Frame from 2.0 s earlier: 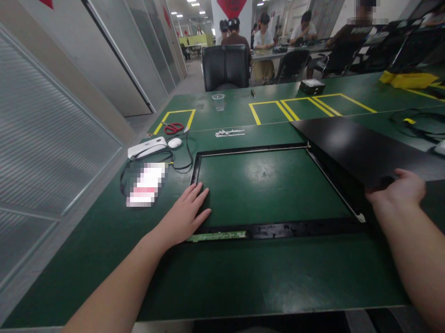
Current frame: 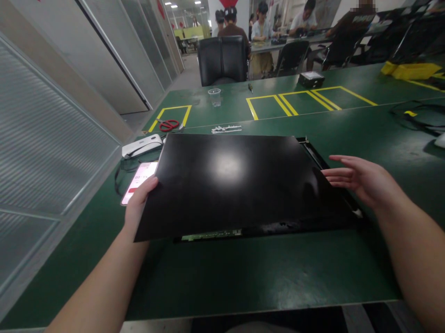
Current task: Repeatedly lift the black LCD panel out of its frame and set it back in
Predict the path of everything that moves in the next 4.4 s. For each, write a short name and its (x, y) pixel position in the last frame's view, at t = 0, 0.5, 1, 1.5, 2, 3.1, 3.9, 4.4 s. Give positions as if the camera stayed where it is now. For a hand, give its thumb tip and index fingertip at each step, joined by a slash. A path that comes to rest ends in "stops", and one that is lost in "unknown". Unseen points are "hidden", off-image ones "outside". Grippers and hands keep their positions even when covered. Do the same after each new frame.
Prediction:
black LCD panel: (238, 182) (251, 182) (257, 183) stops
left hand: (162, 177)/(169, 170) (180, 180)/(186, 174) (191, 184)/(194, 179) (189, 181)/(194, 175) (190, 184)/(192, 172) (190, 187)/(191, 169) (195, 191)/(194, 168) (197, 190)/(191, 170)
right hand: (336, 163)/(328, 159) (344, 158)/(331, 157) (346, 153)/(332, 160) (345, 157)/(331, 163) (337, 161)/(328, 166) (333, 166)/(329, 167) (329, 171)/(329, 171) (329, 171)/(329, 171)

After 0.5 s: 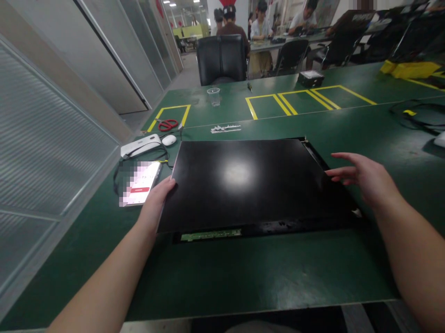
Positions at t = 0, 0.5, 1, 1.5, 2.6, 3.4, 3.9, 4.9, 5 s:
black LCD panel: (250, 181) (256, 182) (256, 180) (257, 179) (255, 178) (257, 180) (258, 180) (260, 183) (260, 183)
left hand: (179, 180)/(184, 174) (189, 184)/(193, 179) (187, 181)/(192, 175) (188, 184)/(191, 172) (188, 187)/(190, 169) (193, 191)/(193, 168) (195, 190)/(190, 170) (196, 196)/(194, 181) (196, 196)/(194, 182)
right hand: (343, 157)/(330, 156) (345, 152)/(331, 160) (344, 156)/(330, 162) (336, 160)/(327, 165) (332, 166)/(328, 166) (328, 170)/(328, 170) (329, 170)/(329, 170) (335, 170)/(330, 167) (335, 170)/(331, 168)

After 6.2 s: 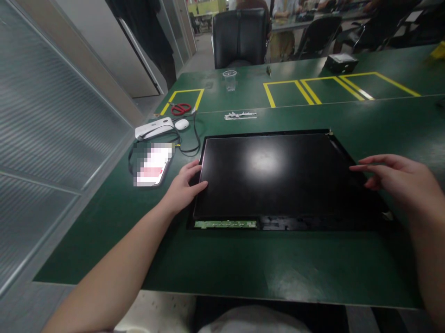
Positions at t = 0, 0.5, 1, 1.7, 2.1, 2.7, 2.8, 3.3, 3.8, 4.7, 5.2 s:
left hand: (206, 183)/(206, 168) (206, 181)/(205, 165) (207, 178)/(207, 168) (209, 178)/(208, 169) (209, 179)/(210, 168) (218, 213)/(230, 204) (215, 214)/(228, 203) (214, 212)/(229, 201) (212, 209)/(229, 205) stops
right hand: (362, 168)/(359, 164) (362, 168)/(358, 164) (365, 169)/(359, 165) (368, 171)/(358, 168) (368, 172)/(358, 168) (358, 167)/(352, 164) (354, 167)/(350, 163) (338, 173)/(331, 168) (338, 173)/(330, 169) (335, 178)/(327, 165) (335, 179)/(327, 167)

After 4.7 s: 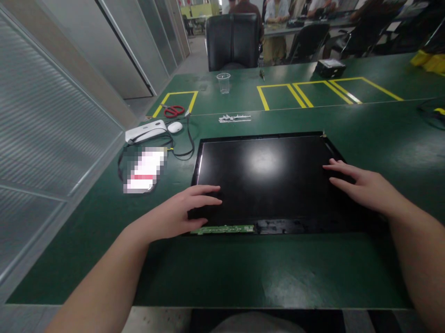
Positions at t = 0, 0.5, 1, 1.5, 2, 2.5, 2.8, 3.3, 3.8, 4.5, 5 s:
left hand: (202, 217)/(221, 206) (205, 217)/(222, 208) (204, 216)/(224, 212) (205, 215)/(225, 213) (205, 218)/(218, 202) (194, 222)/(202, 188) (195, 220)/(202, 188) (196, 220)/(204, 188) (197, 220)/(205, 191) (200, 220)/(206, 190) (198, 186)/(194, 170)
right hand: (328, 180)/(320, 168) (328, 181)/(321, 169) (328, 181)/(321, 170) (328, 182)/(321, 170) (333, 177)/(325, 170) (333, 180)/(325, 170) (333, 176)/(326, 170) (332, 178)/(326, 171) (331, 179)/(326, 171) (330, 179)/(325, 171) (351, 169)/(350, 164)

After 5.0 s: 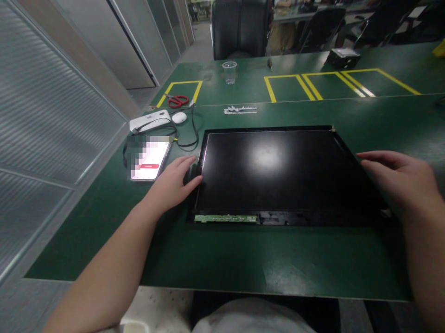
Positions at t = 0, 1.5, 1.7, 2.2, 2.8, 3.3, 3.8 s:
black LCD panel: (277, 169) (270, 167) (270, 168) (266, 169) (266, 168) (265, 169) (268, 162)
left hand: (202, 176)/(199, 160) (197, 164)/(194, 159) (204, 165)/(195, 159) (205, 165)/(195, 156) (197, 171)/(199, 155) (195, 168)/(198, 155) (196, 171)/(197, 153)
right hand: (359, 164)/(359, 159) (349, 167)/(345, 165) (347, 166)/(344, 164) (351, 170)/(342, 164) (348, 168)/(342, 161) (342, 166)/(342, 158) (344, 162)/(345, 158)

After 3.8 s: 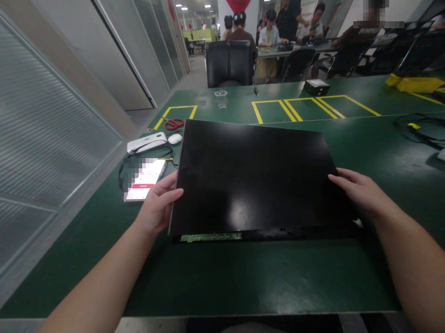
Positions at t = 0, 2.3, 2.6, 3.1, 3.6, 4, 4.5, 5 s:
black LCD panel: (256, 179) (375, 151) (372, 150) (349, 149) (324, 147) (274, 169) (241, 175) (243, 177)
left hand: (189, 191)/(190, 173) (207, 205)/(212, 192) (207, 205)/(212, 192) (207, 206)/(213, 192) (176, 172)/(184, 167) (167, 170)/(187, 171) (154, 177)/(166, 157) (167, 181)/(176, 159)
right hand: (324, 176)/(326, 172) (382, 176)/(417, 162) (376, 176)/(408, 168) unknown

